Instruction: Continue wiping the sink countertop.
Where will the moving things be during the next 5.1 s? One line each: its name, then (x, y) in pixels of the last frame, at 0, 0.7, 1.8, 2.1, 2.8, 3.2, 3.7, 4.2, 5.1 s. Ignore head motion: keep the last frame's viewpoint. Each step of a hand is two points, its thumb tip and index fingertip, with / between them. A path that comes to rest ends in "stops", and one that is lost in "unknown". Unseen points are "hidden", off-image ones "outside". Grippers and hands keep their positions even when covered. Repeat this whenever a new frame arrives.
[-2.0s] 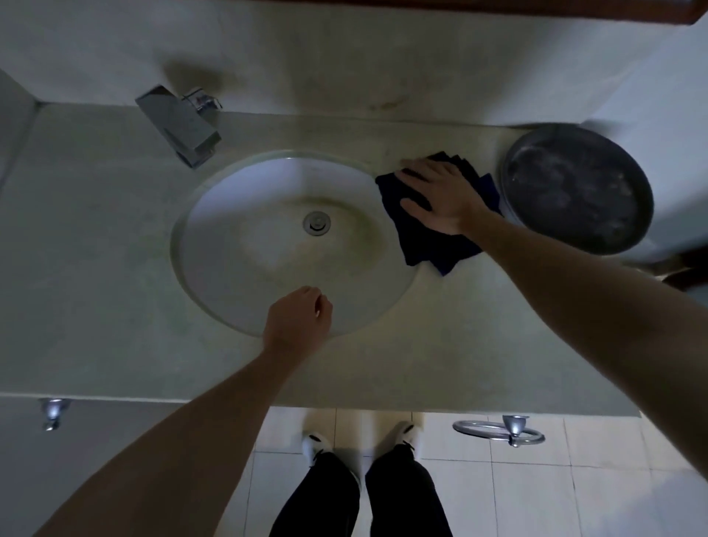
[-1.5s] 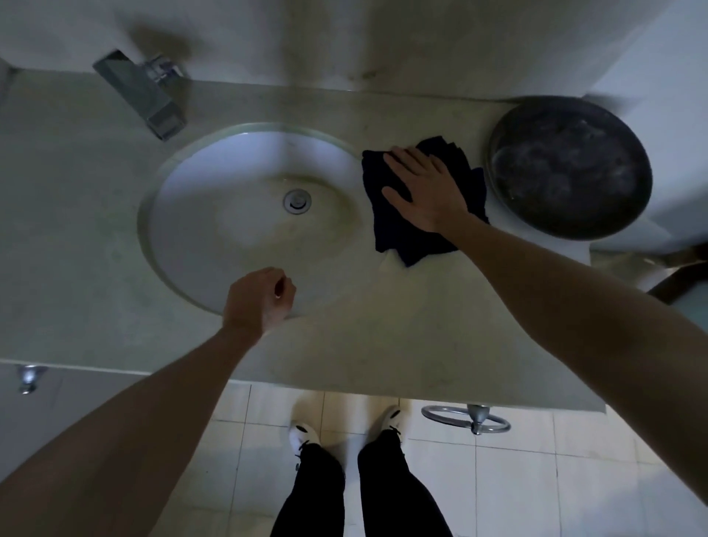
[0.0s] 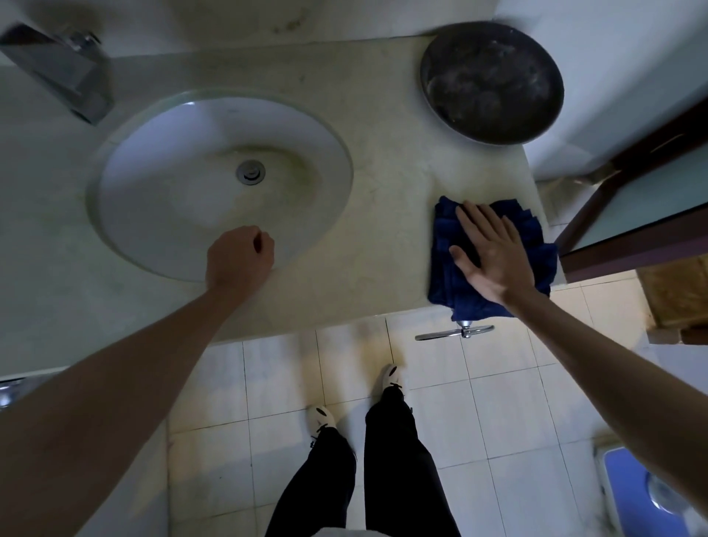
dark blue towel: (490, 258) (307, 275) (219, 284) (212, 281) (217, 255) (294, 123) (389, 165) (383, 192) (355, 106)
left hand: (260, 237)/(254, 257) (239, 216)/(246, 226) (163, 277)/(171, 270) (168, 275)/(176, 273) (225, 252)/(202, 231) (258, 136)/(248, 138) (367, 214)/(380, 198) (278, 226)/(279, 220) (241, 247)/(243, 259)
right hand: (454, 245)/(462, 209) (258, 245)/(282, 223) (181, 228)/(191, 246) (231, 251)/(239, 245) (232, 236)/(238, 234) (318, 79)/(320, 93) (432, 193)/(431, 185) (367, 218)/(378, 158) (329, 93)/(343, 69)

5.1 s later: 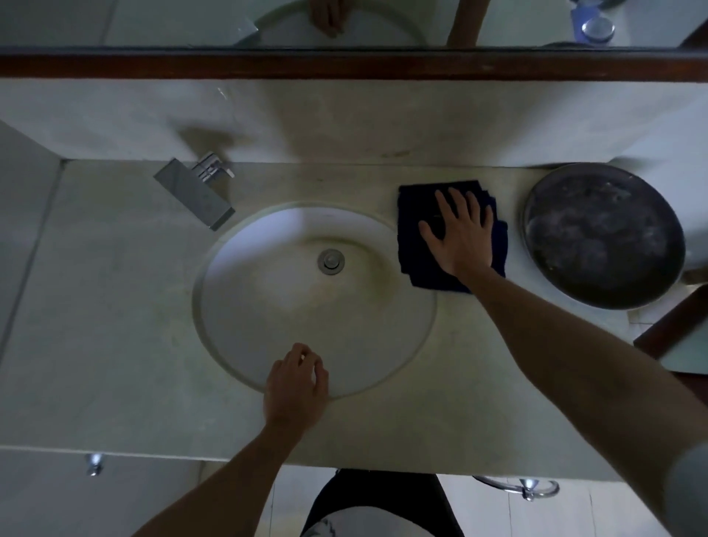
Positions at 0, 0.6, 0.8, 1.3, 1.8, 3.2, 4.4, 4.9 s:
dark blue towel: (448, 236) (465, 272) (490, 331) (379, 423) (244, 408) (316, 335) (280, 310) (201, 274)
left hand: (317, 365)/(315, 371) (316, 364)/(312, 371) (314, 364)/(311, 371) (290, 345)/(299, 342) (187, 363)/(195, 348) (278, 366)/(268, 348) (286, 305)/(287, 294) (213, 327)/(185, 312)
right hand: (425, 223)/(442, 197) (444, 263)/(461, 233) (468, 323)/(486, 288) (358, 411)/(386, 373) (223, 376)/(242, 364) (325, 312)/(334, 279) (263, 294)/(271, 284) (169, 266)/(196, 252)

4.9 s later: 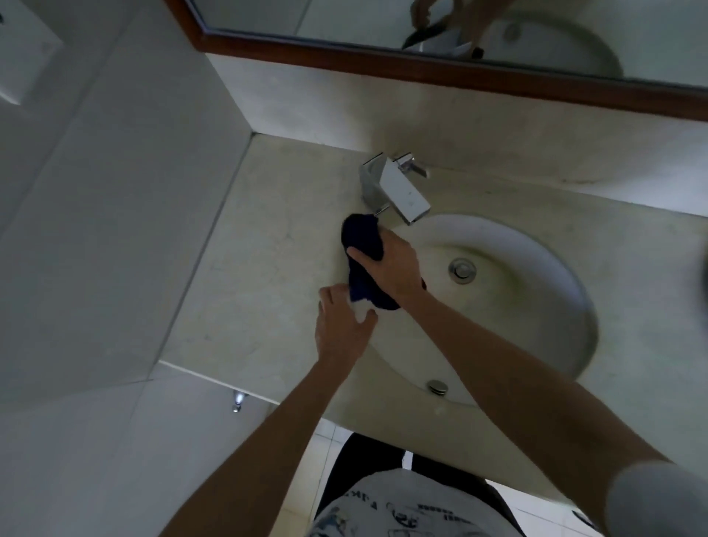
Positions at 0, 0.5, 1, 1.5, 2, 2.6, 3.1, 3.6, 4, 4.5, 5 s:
dark blue towel: (372, 261) (389, 234) (498, 224) (594, 239) (593, 303) (485, 391) (420, 399) (343, 296) (410, 318) (391, 273) (413, 256)
left hand: (372, 312)/(348, 292) (394, 318)/(391, 297) (399, 320)/(393, 301) (419, 325)/(416, 312) (424, 345)/(427, 333) (391, 340)/(405, 324) (329, 333)/(340, 323) (333, 343)/(339, 334) (358, 343)/(351, 322) stops
right hand: (351, 248)/(368, 240) (377, 224)/(400, 207) (492, 204)/(501, 216) (580, 223)/(590, 217) (579, 299)/(583, 281) (473, 387)/(482, 366) (422, 415)/(408, 382) (335, 290)/(339, 278) (406, 311)/(406, 295) (386, 252)/(390, 255) (420, 259)/(412, 238)

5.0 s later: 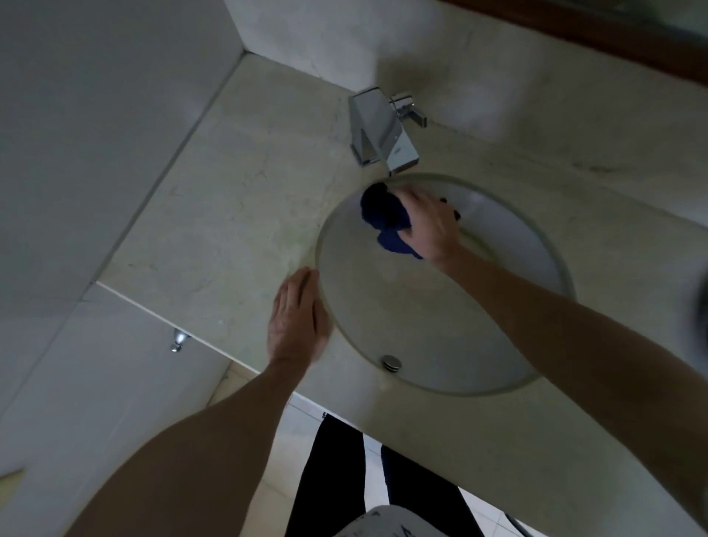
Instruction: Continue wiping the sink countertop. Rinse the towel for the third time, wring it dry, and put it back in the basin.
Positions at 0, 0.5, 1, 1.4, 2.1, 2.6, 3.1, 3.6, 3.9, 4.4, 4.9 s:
dark blue towel: (395, 219) (460, 211) (516, 315) (466, 349) (418, 324) (346, 281) (433, 220) (504, 235) (509, 307) (450, 291) (414, 241)
left hand: (315, 302)/(308, 275) (313, 302)/(307, 277) (314, 303)/(310, 277) (314, 303)/(309, 278) (315, 303)/(310, 278) (314, 298)/(310, 276) (313, 300)/(309, 276) (313, 300)/(310, 276) (313, 302)/(310, 278) (370, 291)/(349, 257) (419, 227)/(401, 228)
right hand: (402, 225)/(397, 199) (482, 204)/(467, 184) (538, 331)/(534, 296) (485, 366)/(484, 329) (425, 329)/(407, 308) (349, 280)/(340, 260) (436, 205)/(439, 202) (522, 247)/(523, 214) (524, 309)/(529, 286) (457, 302)/(459, 276) (427, 249)/(433, 222)

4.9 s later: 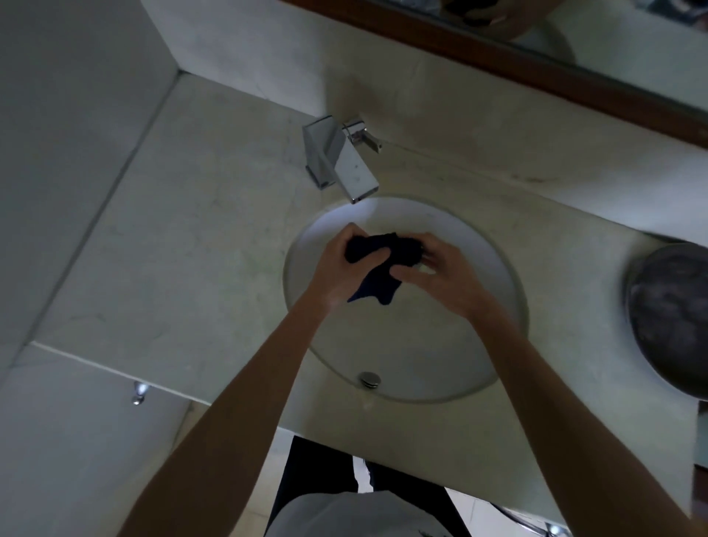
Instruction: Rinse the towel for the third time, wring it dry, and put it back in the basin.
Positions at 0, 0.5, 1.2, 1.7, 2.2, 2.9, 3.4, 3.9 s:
dark blue towel: (382, 264) (368, 241) (370, 226) (352, 227) (352, 244) (361, 255) (365, 243) (365, 242)
left hand: (385, 250)/(368, 253) (372, 241)/(358, 233) (368, 222)/(364, 221) (381, 212)/(361, 223) (371, 237)/(353, 227) (377, 243)/(370, 238) (381, 229)/(363, 225) (384, 233)/(371, 234)
right hand: (394, 270)/(397, 244) (388, 157)/(388, 147) (398, 169)/(395, 179) (363, 214)/(367, 217) (348, 228)/(333, 243) (360, 262)/(362, 231) (400, 187)/(393, 168) (393, 169)/(383, 152)

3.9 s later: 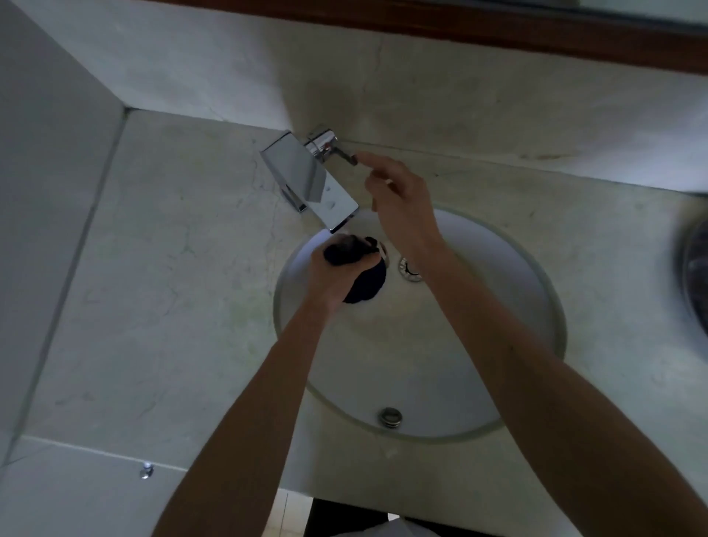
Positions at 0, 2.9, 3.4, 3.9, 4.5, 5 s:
dark blue towel: (358, 267) (459, 308) (431, 288) (414, 285) (471, 314) (426, 292)
left hand: (379, 252)/(364, 257) (420, 212)/(450, 234) (451, 250)/(449, 257) (423, 244)/(422, 251) (425, 252)/(442, 244) (436, 248)/(438, 258)
right hand: (375, 181)/(360, 162) (479, 297)/(408, 317) (412, 306)/(428, 311) (393, 297)/(409, 307) (502, 343)/(431, 324) (410, 321)/(419, 322)

